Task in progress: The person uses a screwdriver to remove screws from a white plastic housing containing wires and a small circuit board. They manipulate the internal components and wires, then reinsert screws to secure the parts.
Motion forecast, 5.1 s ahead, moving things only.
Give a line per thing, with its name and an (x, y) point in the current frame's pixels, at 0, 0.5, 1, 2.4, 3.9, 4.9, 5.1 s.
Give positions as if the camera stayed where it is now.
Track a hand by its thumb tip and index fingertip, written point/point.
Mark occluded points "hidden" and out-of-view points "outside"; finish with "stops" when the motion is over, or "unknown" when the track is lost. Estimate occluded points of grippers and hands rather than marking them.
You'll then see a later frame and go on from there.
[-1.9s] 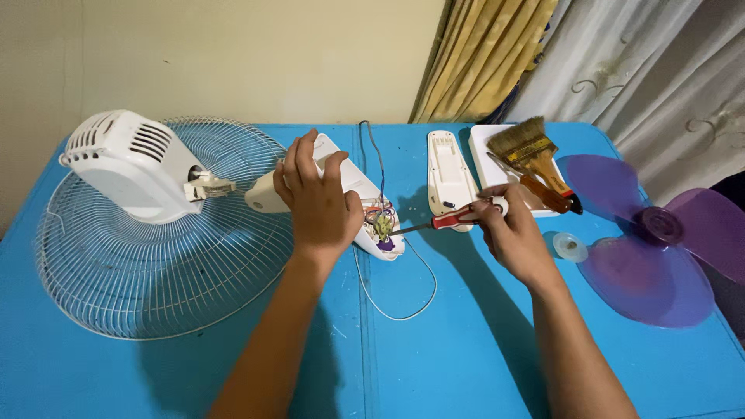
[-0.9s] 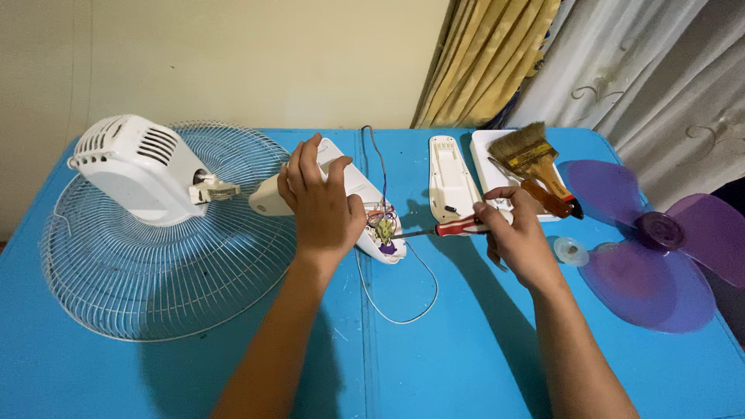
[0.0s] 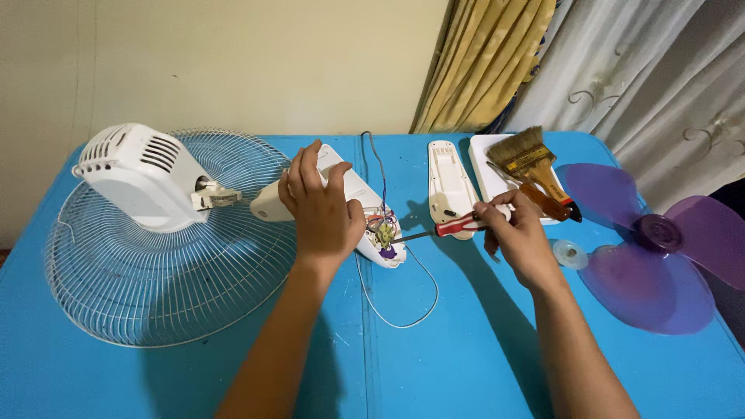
right hand: (482, 205)/(488, 210) (483, 214)/(484, 206) (479, 220)/(482, 206) (485, 211)/(476, 198) (479, 221)/(489, 205) (489, 216)/(490, 199) (488, 202)/(478, 220)

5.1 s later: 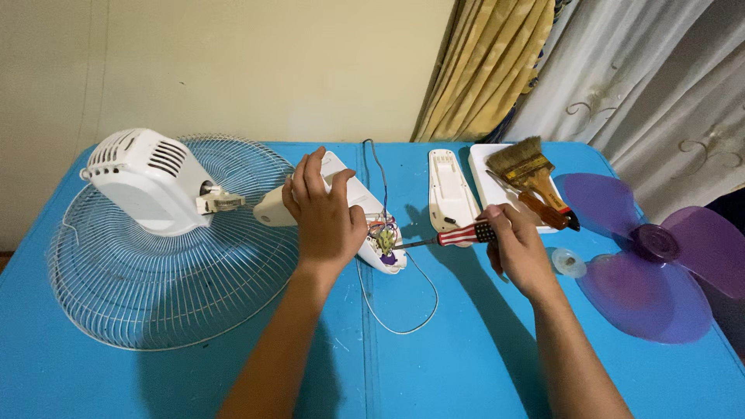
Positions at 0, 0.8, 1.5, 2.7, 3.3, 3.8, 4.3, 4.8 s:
red and white screwdriver: (458, 235) (457, 236) (459, 239) (459, 234) (460, 237) (458, 237) (458, 241) (469, 246)
right hand: (490, 209)/(480, 227) (485, 218)/(488, 205) (499, 215)/(487, 219) (488, 217)/(487, 222) (486, 216)/(482, 230) (489, 213)/(491, 221) (487, 230)/(482, 223) (497, 231)/(479, 240)

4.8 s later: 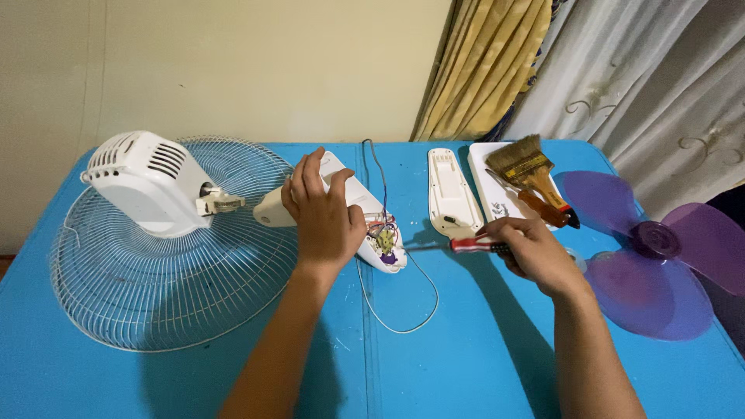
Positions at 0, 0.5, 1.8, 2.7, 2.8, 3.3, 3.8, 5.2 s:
red and white screwdriver: (468, 244) (429, 235) (410, 242) stops
right hand: (496, 229)/(478, 238) (440, 249)/(445, 231) (411, 242)/(410, 235) (462, 220)/(464, 225) (461, 218)/(464, 226) (463, 218)/(465, 226) (467, 223)/(469, 220) (465, 220)/(470, 221)

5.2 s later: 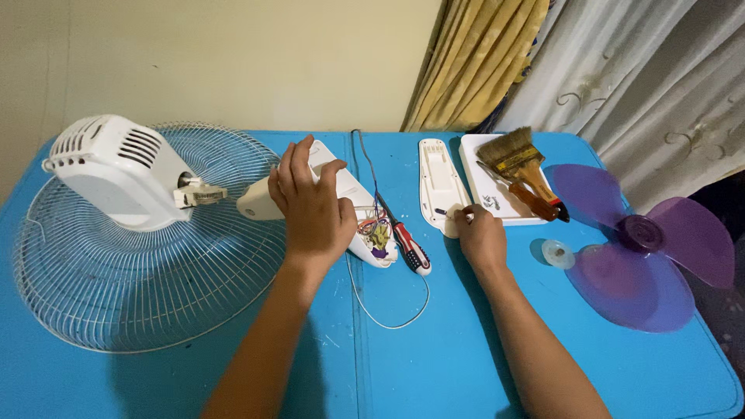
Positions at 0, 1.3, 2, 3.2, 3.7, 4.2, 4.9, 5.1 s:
white plastic fan housing: (341, 206) (347, 205) (337, 217) (346, 221) stops
small yellow-green circuit board with wires: (378, 236) (378, 236) (382, 242) (364, 179) (335, 156) (331, 155) (324, 141) (325, 142)
left hand: (339, 198)/(340, 165) (341, 198)/(339, 159) (324, 198)/(325, 158) (310, 176)/(308, 147) (320, 185)/(307, 146) (322, 180)/(310, 154) (311, 160)/(306, 162) (313, 164)/(304, 151)
right hand: (458, 213)/(463, 214) (410, 226)/(412, 206) (379, 262)/(381, 216) (367, 201)/(344, 153) (344, 178)/(314, 129) (342, 176)/(310, 128) (326, 159)/(313, 112) (342, 151)/(323, 112)

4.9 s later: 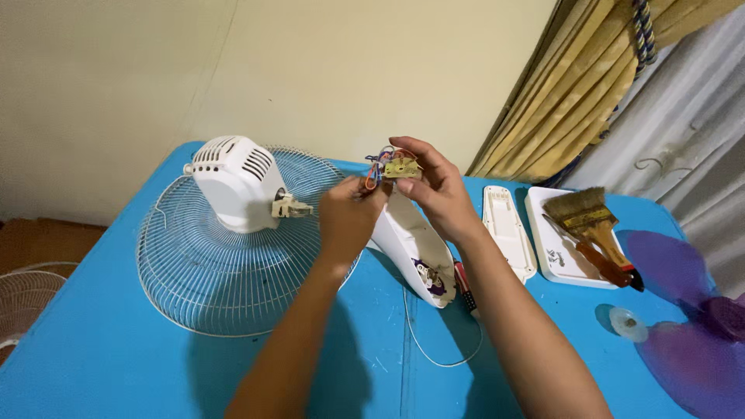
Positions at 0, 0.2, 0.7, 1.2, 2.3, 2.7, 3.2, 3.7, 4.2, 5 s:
red and white screwdriver: (462, 279) (462, 279) (462, 279) (462, 279) (462, 279) (462, 279) (462, 279) (462, 279) (471, 279) (530, 271)
white plastic fan housing: (403, 242) (403, 242) (403, 242) (403, 242) (407, 245) (410, 244) (412, 240) (411, 240) (417, 242) (422, 244)
small yellow-green circuit board with wires: (400, 169) (402, 169) (416, 178) (428, 194) (419, 228) (429, 229) (441, 228) (453, 226) stops
left hand: (386, 184)/(381, 186) (387, 188)/(380, 176) (389, 192)/(382, 174) (390, 196)/(400, 188) (384, 185)/(390, 184) (381, 186)/(392, 181) (397, 182)/(402, 174) (406, 187)/(402, 168) (407, 214)/(387, 177) (406, 229)/(390, 190)
right hand: (401, 185)/(396, 143) (418, 180)/(404, 144) (441, 146)/(413, 166) (411, 147)/(399, 156) (405, 214)/(403, 201) (416, 216)/(407, 205) (408, 210)/(406, 198) (455, 200)/(458, 182) (467, 293)/(490, 291) (568, 261)/(555, 272)

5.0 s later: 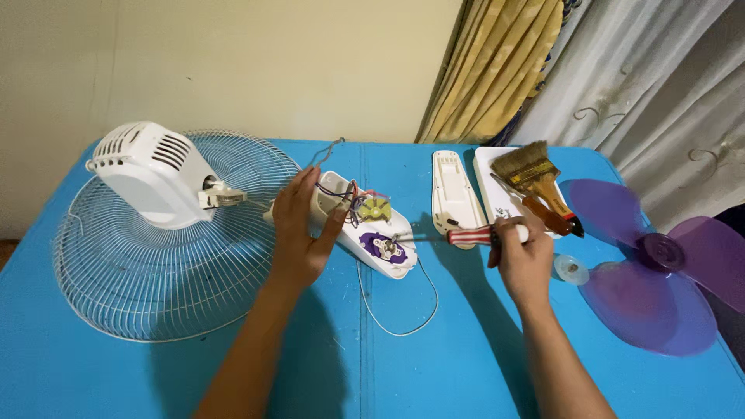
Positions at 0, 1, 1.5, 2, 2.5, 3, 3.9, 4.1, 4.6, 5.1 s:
red and white screwdriver: (468, 236) (462, 243) (479, 238) (477, 226) (426, 237) stops
right hand: (502, 221)/(493, 233) (491, 230)/(488, 234) (517, 221)/(503, 229) (509, 229)/(493, 224) (431, 262)/(434, 239) (402, 246)/(400, 234) (439, 220)/(439, 217) (469, 210)/(471, 211) (455, 204)/(459, 204) (437, 223)/(436, 213)

